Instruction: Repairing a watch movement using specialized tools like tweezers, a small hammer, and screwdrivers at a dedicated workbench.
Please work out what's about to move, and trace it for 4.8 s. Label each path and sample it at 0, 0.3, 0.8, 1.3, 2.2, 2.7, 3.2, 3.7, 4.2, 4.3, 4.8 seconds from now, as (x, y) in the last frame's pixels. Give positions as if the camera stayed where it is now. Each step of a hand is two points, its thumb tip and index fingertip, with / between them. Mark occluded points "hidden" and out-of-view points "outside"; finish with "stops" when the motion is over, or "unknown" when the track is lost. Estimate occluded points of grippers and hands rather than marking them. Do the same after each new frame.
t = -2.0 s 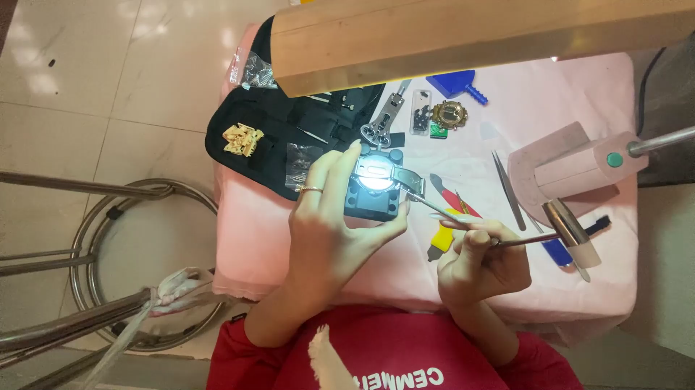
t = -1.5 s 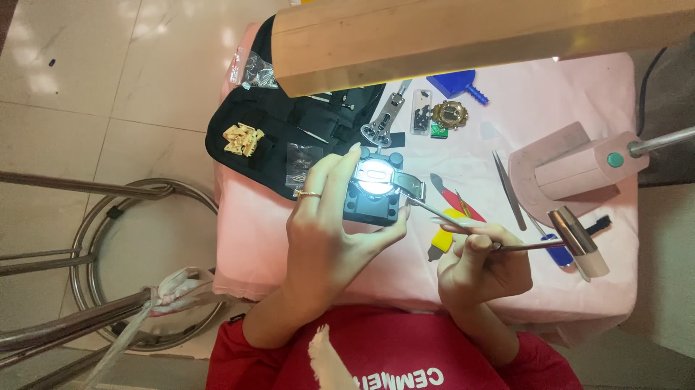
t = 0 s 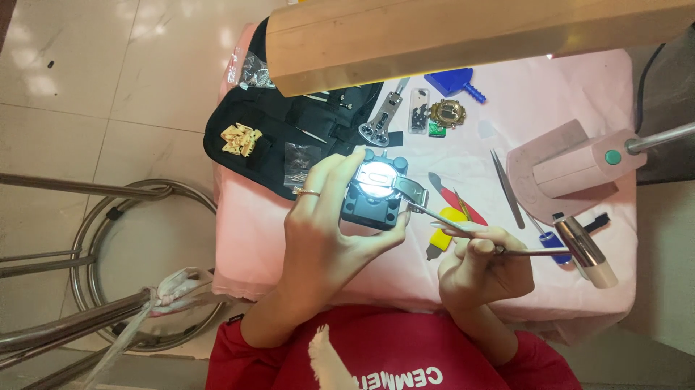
small watchmaker hammer: (541, 251) (545, 257) (535, 240) (462, 246) (382, 242) (380, 234) (382, 231) (383, 229) (394, 224) stops
steel watch clamped in dark holder: (377, 191) (381, 194) (381, 196) (387, 199) (388, 207) (385, 205) (384, 205) (384, 206) (382, 211) stops
left hand: (404, 211)/(362, 155) (405, 217)/(369, 158) (406, 219)/(370, 162) (400, 217)/(384, 168) (404, 236)/(407, 216) (396, 230)/(403, 228) (395, 226)/(399, 223) (393, 226)/(397, 221) (364, 222)/(365, 189) (354, 218)/(358, 185) (347, 209)/(357, 186)
right hand: (485, 242)/(478, 233) (490, 244)/(482, 238) (487, 236)/(478, 231) (471, 233)/(467, 227) (405, 234)/(400, 231) (399, 229)/(395, 227) (392, 229)/(388, 224) (395, 227)/(391, 224) (409, 222)/(404, 222) stops

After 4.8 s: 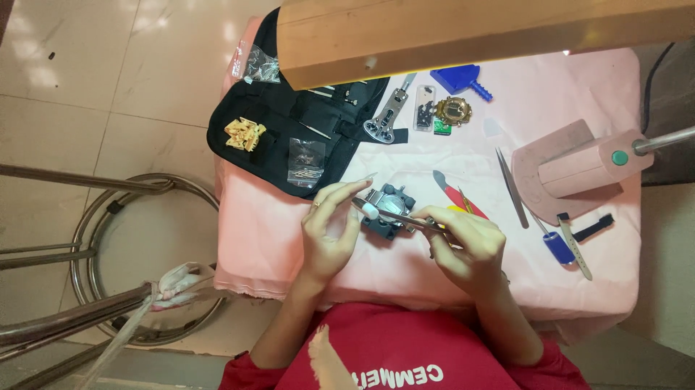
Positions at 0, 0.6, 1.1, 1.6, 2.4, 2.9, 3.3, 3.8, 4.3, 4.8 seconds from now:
small watchmaker hammer: (404, 220) (404, 223) (409, 235) (412, 242) (466, 252) (480, 255) (488, 273) (467, 265) (491, 279) (474, 266)
left hand: (353, 207)/(364, 184) (354, 210)/(368, 190) (384, 226)/(405, 211) (393, 234)/(409, 216) (397, 228)/(414, 223) stops
right hand: (421, 219)/(417, 219) (419, 220)/(418, 218) (426, 226)/(428, 229) (423, 230)/(431, 238) (484, 258)/(480, 255) (503, 263)/(502, 261) (506, 283)/(514, 276) (492, 276)/(498, 271) (515, 287)/(521, 280) (497, 277)/(509, 273)

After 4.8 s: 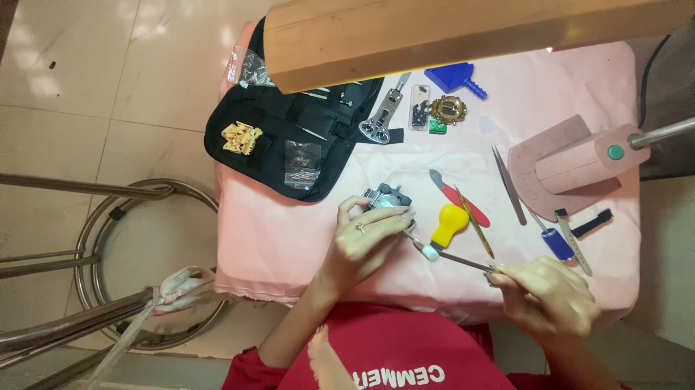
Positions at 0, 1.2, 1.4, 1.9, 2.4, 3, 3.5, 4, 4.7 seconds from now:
small watchmaker hammer: (469, 263) (468, 264) (467, 264) (487, 283) (467, 262) (464, 262) (486, 275) (464, 263) (473, 271)
right hand: (492, 274)/(504, 269) (491, 278)/(502, 272) (490, 277)/(499, 271) (511, 289)/(516, 281) (489, 275)/(500, 271) (485, 277)/(497, 270) (510, 286)/(521, 280) (482, 277)/(497, 271) (500, 287)/(511, 281)

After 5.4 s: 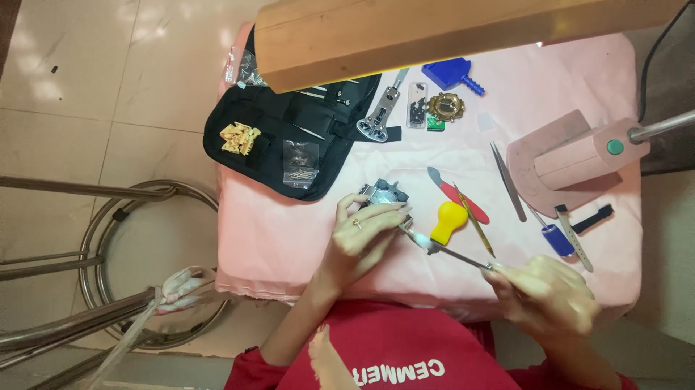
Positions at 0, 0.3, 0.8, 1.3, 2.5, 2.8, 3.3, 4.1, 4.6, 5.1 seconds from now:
small watchmaker hammer: (463, 258) (470, 268) (468, 262) (469, 260) (461, 251) (471, 259) (484, 280) (494, 262) (459, 226) (400, 202)
thin red-tipped screwdriver: (405, 231) (406, 231) (404, 230) (403, 230) (404, 230) (403, 229) (402, 229) (377, 215) (324, 191) (332, 189)
left hand: (396, 225)/(405, 221) (393, 224)/(404, 220) (393, 224)/(404, 220) (393, 223)/(404, 218) (396, 224)/(405, 219) (394, 222)/(403, 219) (393, 223)/(403, 218) (384, 217)/(392, 211) (344, 191)/(347, 188) (354, 193)/(356, 191)
right hand: (485, 274)/(500, 269) (499, 280)/(514, 279) (491, 274)/(504, 275) (494, 273)/(509, 271) (487, 266)/(497, 263) (493, 274)/(513, 265) (505, 289)/(522, 287) (527, 271)/(536, 271) (459, 236)/(473, 223) (400, 223)/(408, 206)

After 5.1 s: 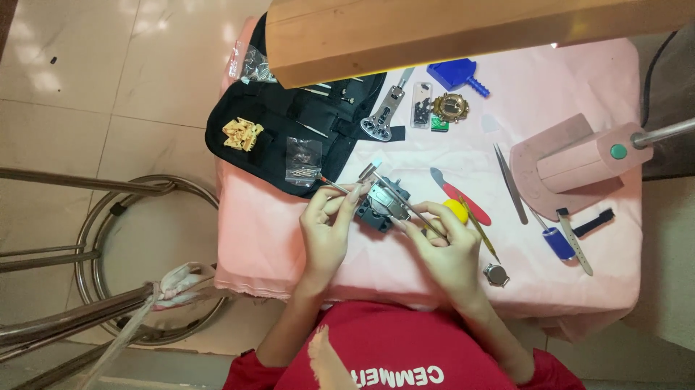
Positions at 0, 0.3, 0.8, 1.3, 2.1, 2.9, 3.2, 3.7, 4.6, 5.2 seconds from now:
small watchmaker hammer: (404, 203) (404, 202) (398, 188) (423, 172) (428, 170) (430, 169) (430, 170) (406, 191) (475, 174) (475, 174)
thin red-tipped screwdriver: (337, 187) (336, 188) (335, 187) (330, 189) (332, 189) (333, 190) (333, 191) (306, 200) (323, 207) (358, 191)
steel watch clamped in dark holder: (383, 204) (383, 204) (386, 206) (388, 202) (390, 202) (391, 203) (391, 203) (410, 199) stops
strapless silver watch case: (496, 275) (496, 275) (496, 275) (496, 275) (496, 275) (496, 275) (496, 275) (496, 275) (474, 257) (427, 244)
gold spring bar tool: (478, 227) (478, 227) (478, 227) (478, 227) (478, 227) (478, 227) (478, 227) (478, 227) (478, 227) (423, 214)
left hand: (359, 192)/(360, 190) (356, 190)/(359, 186) (356, 191)/(360, 186) (353, 190)/(357, 183) (354, 191)/(359, 185) (353, 192)/(357, 186) (354, 192)/(358, 186) (324, 199)/(323, 199) (321, 204)/(318, 209) (396, 234)/(393, 214)
right hand: (404, 223)/(412, 207) (399, 226)/(407, 218) (418, 212)/(409, 217) (434, 205)/(436, 217) (436, 202)/(439, 215) (438, 201)/(440, 215) (439, 201)/(440, 216) (417, 208)/(408, 193) (463, 271)/(473, 247) (414, 261)/(420, 226)

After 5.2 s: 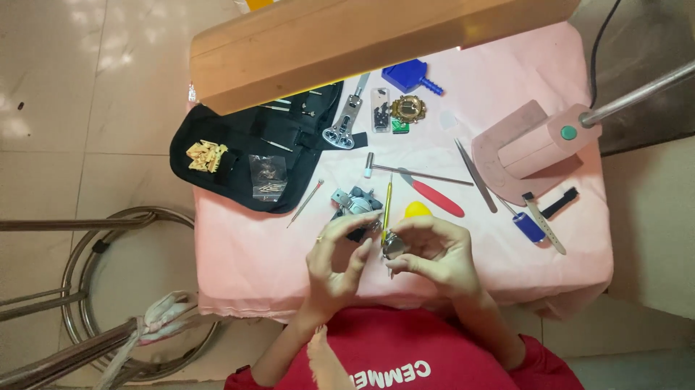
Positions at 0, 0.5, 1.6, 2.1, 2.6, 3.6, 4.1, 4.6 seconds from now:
strapless silver watch case: (394, 246) (390, 243) (386, 237) (386, 232) (385, 224) (388, 217) (384, 214) (306, 185)
gold spring bar tool: (387, 217) (397, 195) stops
left hand: (367, 238)/(363, 219) (369, 247)/(394, 230) (377, 213)/(397, 246) (377, 212)/(395, 244) (377, 213)/(385, 234) (367, 211)/(386, 213) (366, 206)/(385, 207) (288, 185)/(304, 165)
right hand: (391, 262)/(394, 228) (386, 259)/(398, 230) (384, 254)/(397, 224) (383, 247)/(397, 219) (411, 223)/(392, 212) (407, 214)/(400, 211) (406, 212)/(399, 209) (441, 191)/(446, 183)

